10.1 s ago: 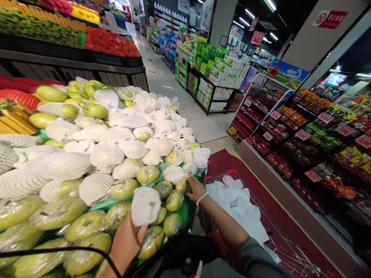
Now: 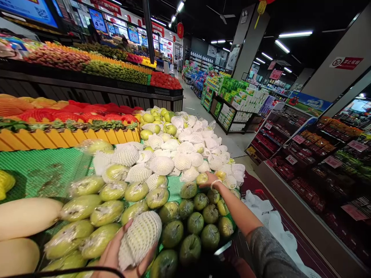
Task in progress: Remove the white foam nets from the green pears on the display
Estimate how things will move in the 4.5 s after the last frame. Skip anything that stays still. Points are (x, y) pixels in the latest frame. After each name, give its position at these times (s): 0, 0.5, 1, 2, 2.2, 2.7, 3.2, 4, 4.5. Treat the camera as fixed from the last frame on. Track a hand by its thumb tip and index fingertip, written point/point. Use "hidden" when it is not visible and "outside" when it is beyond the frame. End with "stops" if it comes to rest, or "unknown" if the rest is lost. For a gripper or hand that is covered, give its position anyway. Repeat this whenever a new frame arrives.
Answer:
green pear: (140, 239) (167, 214) (188, 203) (191, 196) (185, 196) (175, 181) (176, 184) (170, 185) (170, 185)
white foam net: (140, 239) (167, 213) (189, 200) (201, 197) (217, 198) (250, 198) (251, 198) outside outside
left hand: (150, 243)/(132, 221) (170, 218)/(162, 204) (181, 213)/(180, 207) (179, 198)/(181, 202) (174, 196)/(176, 195) (175, 177)/(175, 178) (176, 181)/(176, 179) (181, 188)/(180, 181) (180, 189)/(181, 180)
right hand: (200, 188)/(201, 175) (180, 203)/(180, 189) (197, 191)/(188, 195) unknown

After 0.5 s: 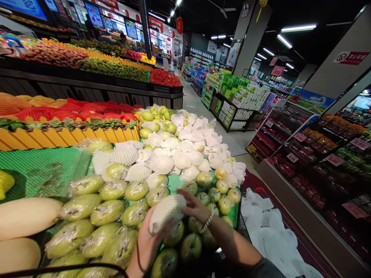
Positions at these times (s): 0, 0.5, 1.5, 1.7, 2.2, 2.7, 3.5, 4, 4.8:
green pear: (167, 214) (188, 202) (191, 195) (184, 194) (175, 179) (176, 182) (169, 183) stops
white foam net: (167, 213) (189, 201) (199, 195) (215, 194) (246, 191) (248, 192) outside outside outside
left hand: (170, 218)/(161, 203) (181, 213)/(180, 207) (179, 198)/(180, 202) (173, 196)/(176, 194) (175, 176)/(175, 177) (176, 181)/(176, 178) (181, 186)/(180, 180) (180, 188)/(181, 179) (179, 190)/(181, 180)
right hand: (180, 203)/(181, 189) (197, 190)/(189, 195) unknown

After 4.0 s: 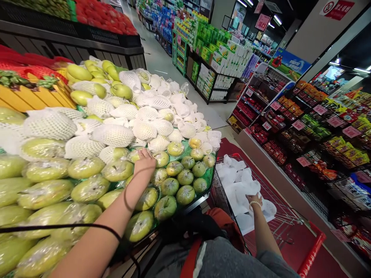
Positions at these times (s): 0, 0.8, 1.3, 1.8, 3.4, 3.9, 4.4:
left hand: (147, 159)/(147, 150) (145, 161)/(148, 151) (144, 161)/(147, 151) (145, 162)/(146, 151) (145, 162)/(147, 151) (144, 163)/(148, 152) (162, 164)/(164, 158)
right hand: (246, 195)/(248, 197) (178, 178)/(175, 164) unknown

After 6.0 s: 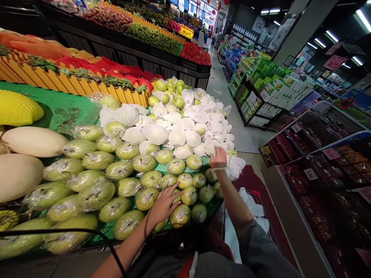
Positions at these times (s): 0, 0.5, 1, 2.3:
green pear: (213, 148) (215, 150) (189, 183) (177, 197)
white foam net: (213, 148) (215, 149) (193, 182) (181, 178)
left hand: (179, 200)/(183, 192) (180, 198)/(186, 193) (181, 178)/(186, 175) (180, 187)/(180, 185)
right hand: (211, 155)/(214, 148) (208, 150)/(215, 146) (200, 174)/(198, 174) (185, 207)/(181, 182)

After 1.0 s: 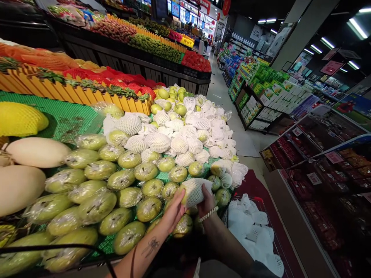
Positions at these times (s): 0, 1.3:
green pear: (192, 192) (180, 208)
white foam net: (196, 191) (184, 188)
left hand: (183, 188)/(188, 183) (183, 198)/(183, 195)
right hand: (203, 183)/(201, 182) (188, 218)/(184, 192)

